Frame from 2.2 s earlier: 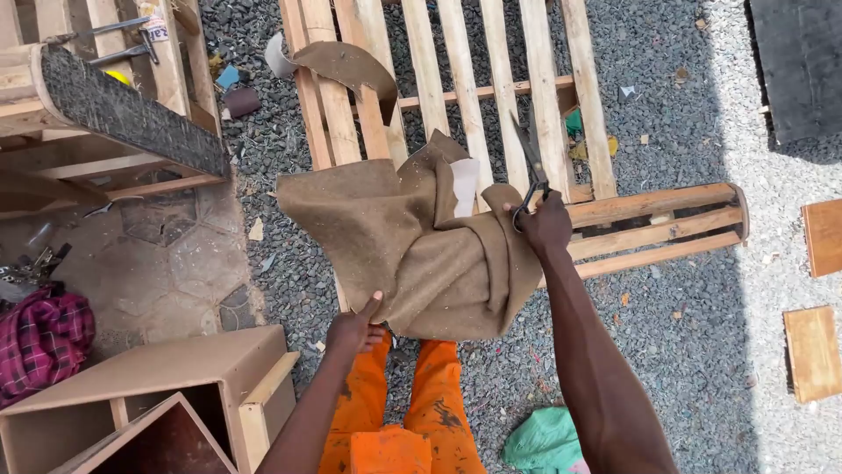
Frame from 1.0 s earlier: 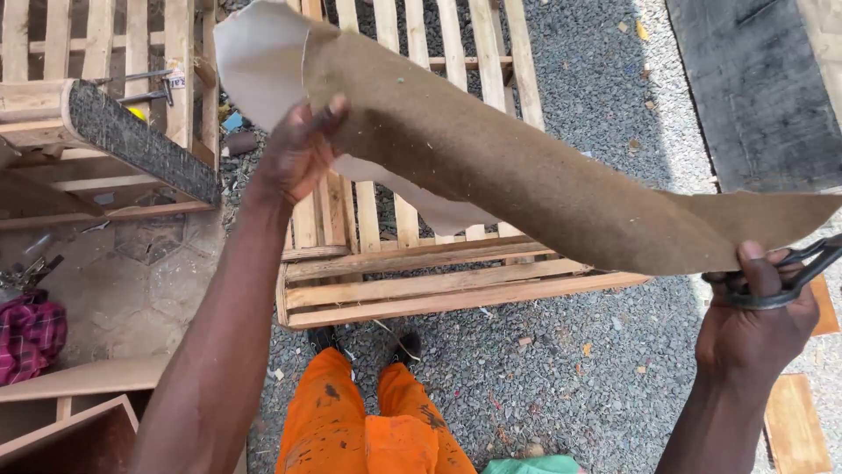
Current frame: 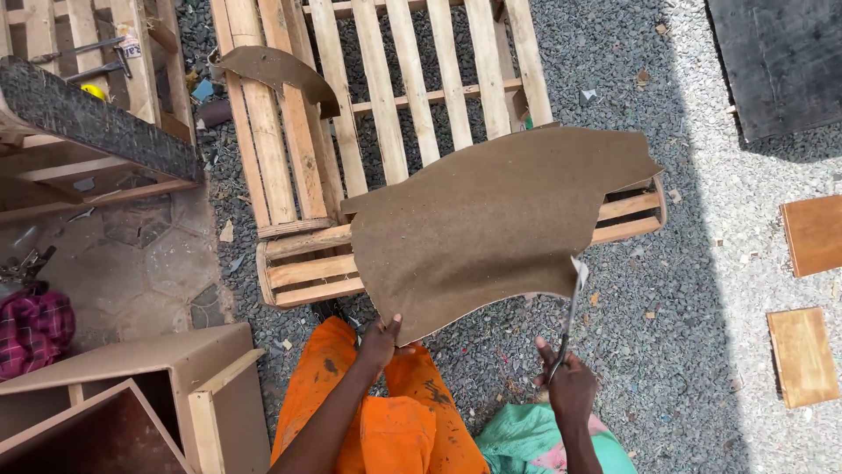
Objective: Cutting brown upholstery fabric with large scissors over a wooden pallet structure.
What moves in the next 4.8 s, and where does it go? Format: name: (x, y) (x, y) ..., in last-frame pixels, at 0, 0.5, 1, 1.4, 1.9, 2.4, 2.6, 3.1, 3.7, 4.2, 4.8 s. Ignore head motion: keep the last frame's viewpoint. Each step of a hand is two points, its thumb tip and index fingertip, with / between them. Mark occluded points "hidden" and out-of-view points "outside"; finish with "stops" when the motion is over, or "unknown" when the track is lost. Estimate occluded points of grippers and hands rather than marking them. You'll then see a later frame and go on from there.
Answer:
large black-handled scissors: (567, 332) (464, 404) (436, 363) (428, 350) (412, 337) (401, 322) (394, 313) (385, 291) (374, 280) (375, 267) (412, 328)
large brown fabric sheet: (487, 224) (474, 208) (470, 206) (468, 200) (450, 193) (439, 199) (442, 202) (442, 199) (449, 205) (449, 200) (399, 195)
left hand: (400, 314)/(399, 308) (420, 340)/(415, 341) (422, 340)/(402, 336) (424, 348)/(413, 351) (415, 364)/(396, 360) (406, 377)/(402, 366) (409, 385)/(398, 373) (402, 395)/(386, 371) (406, 395)/(399, 381) (380, 356)/(360, 321) (294, 184)/(301, 176)
right hand: (539, 341)/(542, 368) (462, 416)/(474, 451) (431, 382)/(462, 412) (423, 365)/(443, 392) (403, 353)/(431, 380) (394, 344)/(426, 365) (390, 328)/(406, 349) (378, 307)/(413, 332) (371, 298)/(405, 326) (373, 287)/(401, 302) (415, 352)/(415, 361)

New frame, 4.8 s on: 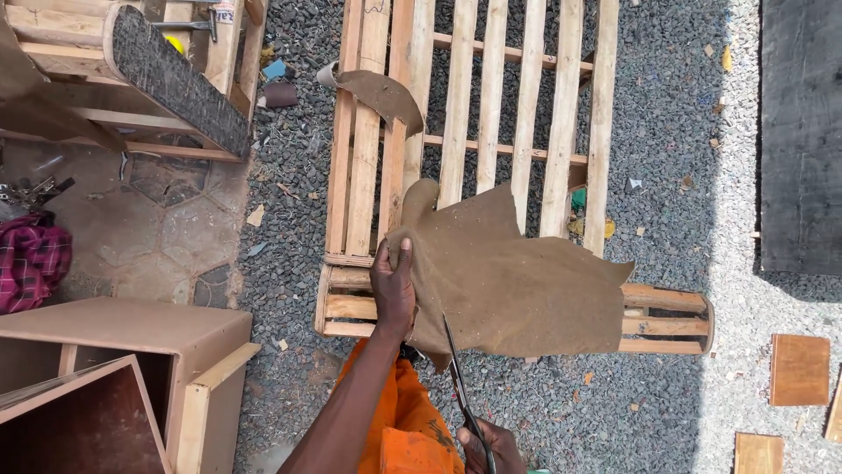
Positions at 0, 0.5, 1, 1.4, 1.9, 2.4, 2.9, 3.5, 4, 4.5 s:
large black-handled scissors: (464, 402) (412, 377) (391, 363) (383, 353) (379, 342) (370, 320) (372, 303) (369, 287) (367, 292) (358, 271)
large brown fabric sheet: (507, 283) (445, 275) (432, 281) (427, 279) (425, 275) (430, 269) (441, 266) (449, 267) (442, 280) (450, 278)
left hand: (406, 241)/(409, 231) (374, 310)/(363, 309) (372, 341)/(377, 346) (371, 351)/(377, 348) (369, 349)/(373, 357) (364, 340)/(350, 358) (379, 358)/(375, 362) (411, 409)/(393, 402) (409, 420)/(384, 424) (413, 425)/(396, 431)
right hand: (463, 428)/(461, 438) (407, 404)/(436, 424) (389, 385)/(418, 407) (380, 377)/(403, 397) (373, 365)/(406, 393) (363, 343)/(385, 371) (367, 319)/(396, 355) (368, 301)/(381, 337) (363, 308)/(398, 333) (356, 288)/(376, 313)

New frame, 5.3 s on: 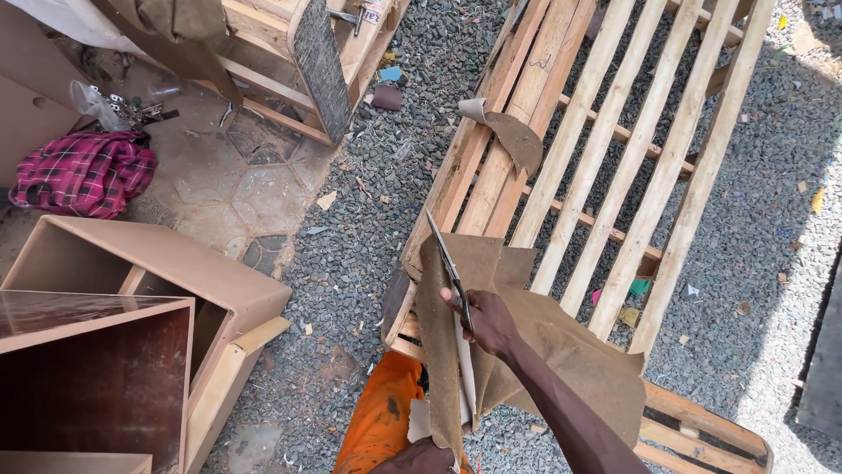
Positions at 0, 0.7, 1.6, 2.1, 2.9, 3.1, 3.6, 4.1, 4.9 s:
large black-handled scissors: (454, 276) (527, 251) (577, 263) (657, 406) (643, 407) (644, 410) (808, 466) outside outside
large brown fabric sheet: (526, 342) (529, 348) (529, 348) (525, 347) (529, 358) (537, 361) (639, 423) (628, 431) (657, 437)
brown fabric strip: (439, 349) (409, 317) (488, 196) stops
left hand: (475, 449)/(463, 446) (488, 360)/(481, 358) (451, 243)/(440, 223) (474, 422)/(453, 401) (477, 403)/(448, 371) (493, 395)/(478, 371) (599, 312)/(567, 312) (557, 438)/(552, 419) (625, 383)/(621, 351)
right hand: (447, 292)/(461, 319) (501, 281)/(499, 290) (541, 283)/(556, 286) (613, 419)/(643, 435) (605, 429)/(626, 439) (616, 433)/(623, 439) (758, 460)/(765, 468) outside outside

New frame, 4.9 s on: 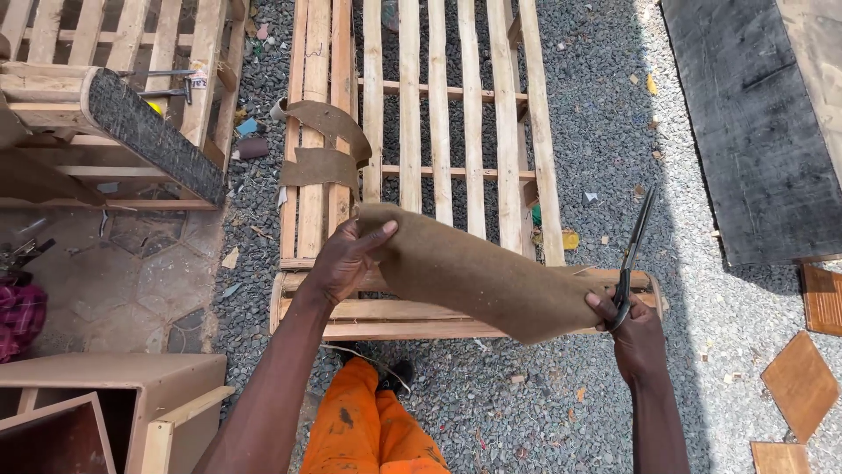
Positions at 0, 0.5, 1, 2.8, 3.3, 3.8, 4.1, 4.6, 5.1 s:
large black-handled scissors: (629, 263) (573, 315) (562, 353) hidden hidden outside outside outside outside
large brown fabric sheet: (480, 276) (460, 309) (463, 338) (449, 296) (445, 306) (443, 346) (444, 348) (445, 347) (440, 340)
left hand: (392, 228)/(398, 212) (404, 365)/(374, 361) (404, 401)/(398, 386) (386, 375)/(354, 352) (394, 371)/(388, 350) (410, 457)/(415, 457) (407, 456)/(406, 453) (414, 459)/(399, 470) (409, 466)/(383, 445)
right hand: (590, 298)/(597, 300) (552, 341)/(558, 349) (541, 385)/(562, 392) unknown

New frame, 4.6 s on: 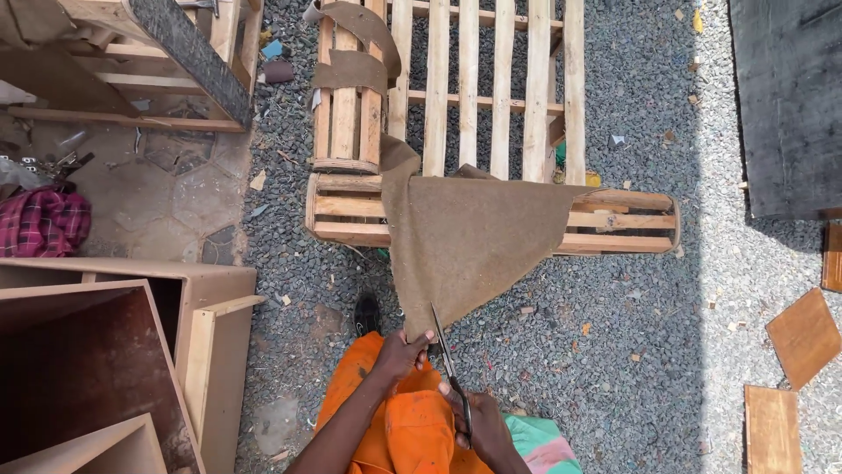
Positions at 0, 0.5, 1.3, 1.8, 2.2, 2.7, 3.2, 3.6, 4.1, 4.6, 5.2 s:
large black-handled scissors: (450, 371) (448, 355) (438, 328) (427, 312) (423, 294) (420, 278) (422, 254) (426, 265) (527, 122) (442, 239) (554, 257)
large brown fabric sheet: (467, 237) (463, 230) (462, 228) (465, 231) (468, 233) (473, 237) (475, 238) (473, 239) (479, 142) (477, 212) (472, 220)
left hand: (434, 332)/(420, 342) (430, 332)/(405, 325) (426, 343)/(421, 353) (422, 358)/(421, 369) (423, 379)/(431, 374) (436, 389)/(437, 387) (442, 414)/(445, 404) (442, 421)/(453, 409) (526, 286)/(524, 297) (465, 387)/(468, 371) (457, 370)/(455, 359)
right hand: (441, 384)/(463, 419) (440, 364)/(463, 398) (437, 336)/(439, 374) (423, 317)/(435, 354) (416, 301)/(440, 335) (414, 282)/(432, 313) (421, 263)/(428, 301) (422, 267)/(438, 297) (523, 119)/(521, 164) (435, 239)/(441, 271) (546, 267)/(540, 297)

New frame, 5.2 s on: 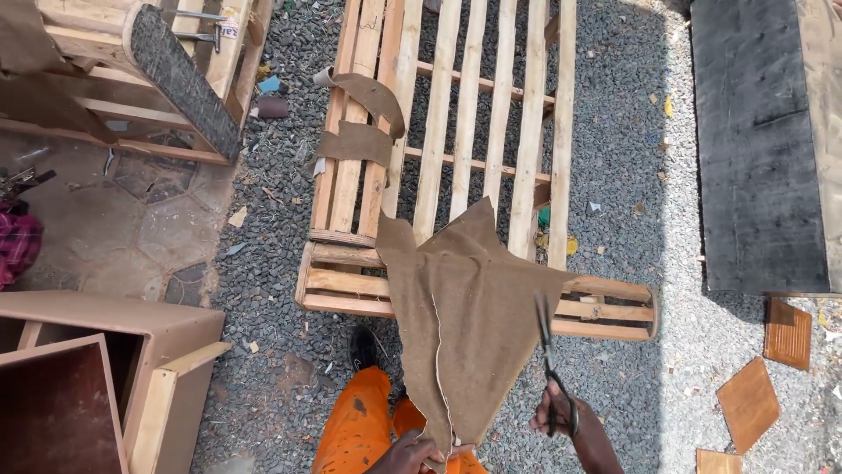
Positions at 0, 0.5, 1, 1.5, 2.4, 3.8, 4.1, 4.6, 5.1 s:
large black-handled scissors: (550, 369) (616, 275) (771, 276) (645, 371) (561, 403) (512, 367) (513, 368) (478, 345) (459, 321)
large brown fabric sheet: (467, 309) (498, 294) (616, 280) (557, 325) (527, 296) (531, 314) (527, 306) (507, 296) (499, 290)
left hand: (443, 472)/(441, 459) (456, 335)/(468, 335) (465, 337)/(483, 297) (422, 395)/(404, 379) (447, 313)/(421, 313) (494, 360)/(484, 350) (479, 357)/(437, 345) (446, 365)/(421, 362) (425, 367)/(413, 355)
right hand: (543, 381)/(534, 408) (575, 269)/(579, 274) (709, 296)/(720, 307) (611, 387)/(622, 405) (552, 426)/(559, 437) (516, 378)/(530, 407) (510, 376)/(526, 403) (476, 352)/(495, 381) (459, 328)/(476, 357)

